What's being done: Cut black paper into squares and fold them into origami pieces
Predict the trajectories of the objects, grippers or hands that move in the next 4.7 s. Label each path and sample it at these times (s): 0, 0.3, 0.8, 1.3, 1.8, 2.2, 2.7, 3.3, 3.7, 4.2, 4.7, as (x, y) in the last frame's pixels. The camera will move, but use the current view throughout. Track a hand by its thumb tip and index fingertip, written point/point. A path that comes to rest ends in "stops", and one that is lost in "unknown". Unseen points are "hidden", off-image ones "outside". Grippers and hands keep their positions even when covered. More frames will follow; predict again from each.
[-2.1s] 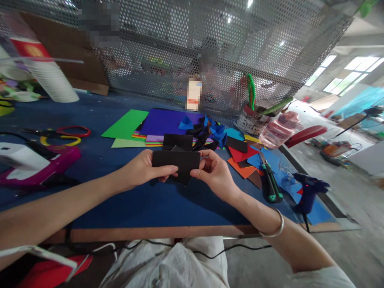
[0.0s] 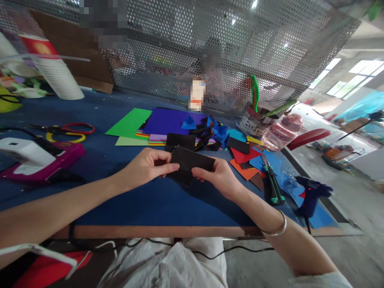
black paper square: (191, 162) (189, 189) (195, 187) (197, 182) (197, 184) (198, 184) (198, 185) (193, 190) (192, 188) (191, 190) (190, 191)
left hand: (180, 166)/(165, 175) (173, 177)/(184, 173) (182, 210)/(194, 209) (183, 207)/(199, 208) (181, 207)/(197, 209) (177, 209)/(194, 214) (182, 205)/(202, 205) (182, 201)/(196, 201) (182, 201)/(201, 201) (176, 202)/(196, 205) (166, 205)/(197, 207)
right hand: (187, 174)/(195, 170) (197, 198)/(200, 195) (198, 197)/(199, 189) (200, 197)/(203, 169) (207, 193)/(208, 168) (212, 190)/(209, 169) (203, 174)/(204, 171) (195, 193)/(199, 189) stops

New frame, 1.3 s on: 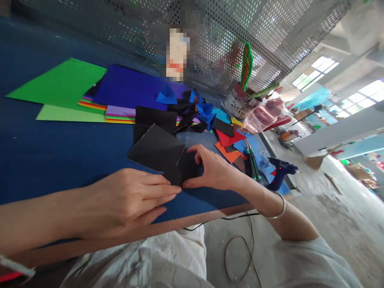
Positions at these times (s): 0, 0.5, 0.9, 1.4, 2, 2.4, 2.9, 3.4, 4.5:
black paper square: (179, 171) (180, 173) (181, 174) (182, 175) (175, 180) (174, 178) (173, 180) (172, 182) (175, 180)
left hand: (165, 204)/(184, 202) (162, 204)/(181, 202) (157, 206)/(179, 208) (163, 201)/(188, 198) (163, 196)/(180, 193) (162, 195)/(185, 192) (155, 198)/(180, 197) (141, 203)/(182, 201) (163, 198)/(184, 196)
right hand: (183, 186)/(186, 154) (191, 181)/(191, 153) (196, 177)/(192, 155) (188, 161)/(188, 158) (177, 182)/(182, 178) stops

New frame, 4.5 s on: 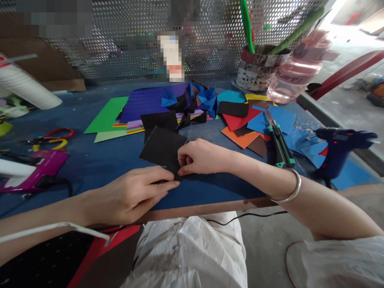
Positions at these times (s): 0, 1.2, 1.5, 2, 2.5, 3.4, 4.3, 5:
black paper square: (175, 173) (169, 175) (164, 167) (144, 136) (145, 141) (151, 136) (153, 130) (152, 143)
left hand: (160, 189)/(182, 187) (150, 171)/(162, 174) (167, 155)/(172, 140) (149, 155)/(147, 156) (143, 157)/(143, 161) (127, 151)/(123, 158) (110, 148)/(108, 157) (151, 158)/(148, 160)
right hand: (181, 173)/(183, 170) (180, 175)/(174, 160) (176, 171)/(176, 159) (127, 149)/(154, 147) (129, 162)/(158, 161) (134, 152)/(166, 154) (141, 140)/(169, 149) (151, 162)/(162, 160)

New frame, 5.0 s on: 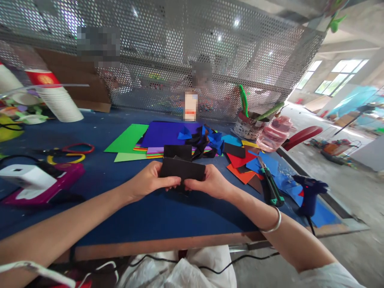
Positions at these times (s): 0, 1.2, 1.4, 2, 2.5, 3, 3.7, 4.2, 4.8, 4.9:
black paper square: (182, 170) (174, 176) (176, 170) (178, 168) (179, 169) (179, 170) (179, 171) (179, 179) (178, 173) (179, 173)
left hand: (182, 182)/(175, 184) (174, 190)/(175, 190) (178, 181)/(174, 179) (185, 184)/(188, 174) (176, 162)/(172, 172) (180, 175)/(174, 176) (173, 172)/(178, 167) (171, 166)/(178, 174) (180, 172)/(178, 163) (179, 172)/(179, 164)
right hand: (181, 186)/(185, 186) (181, 180)/(187, 185) (183, 176)/(184, 183) (173, 192)/(180, 179) (189, 173)/(188, 173) (185, 173)/(189, 170) (189, 170)/(181, 168) (194, 175)/(181, 178) (183, 177)/(184, 167) (180, 183)/(185, 174)

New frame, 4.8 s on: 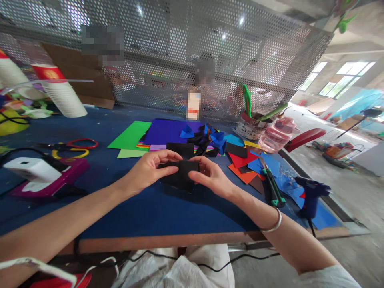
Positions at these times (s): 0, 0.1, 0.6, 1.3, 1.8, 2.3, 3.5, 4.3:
black paper square: (181, 171) (181, 171) (182, 171) (181, 168) (181, 168) (181, 168) (182, 170) (181, 185)
left hand: (182, 170)/(181, 161) (182, 170)/(181, 162) (188, 180)/(188, 177) (187, 175)/(181, 170) (187, 167)/(184, 170) (186, 169)/(183, 172) (187, 169)/(184, 171) (180, 186)/(173, 187)
right hand: (186, 175)/(186, 165) (182, 181)/(187, 173) (186, 174)/(196, 181) (191, 167)/(193, 171) (190, 167)/(194, 172) (192, 165)/(194, 172) (191, 166)/(196, 173) (190, 178)/(190, 181)

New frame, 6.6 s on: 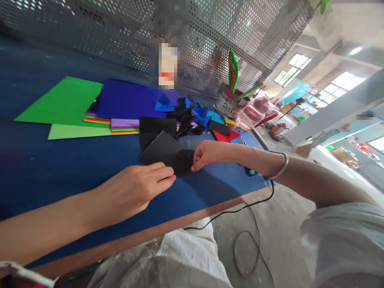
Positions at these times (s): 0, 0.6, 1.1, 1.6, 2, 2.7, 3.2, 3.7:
right hand: (190, 173)/(199, 169) (195, 171)/(203, 168) (177, 178)/(185, 175) (188, 174)/(197, 171) (191, 167)/(200, 165) (175, 180)/(186, 173) stops

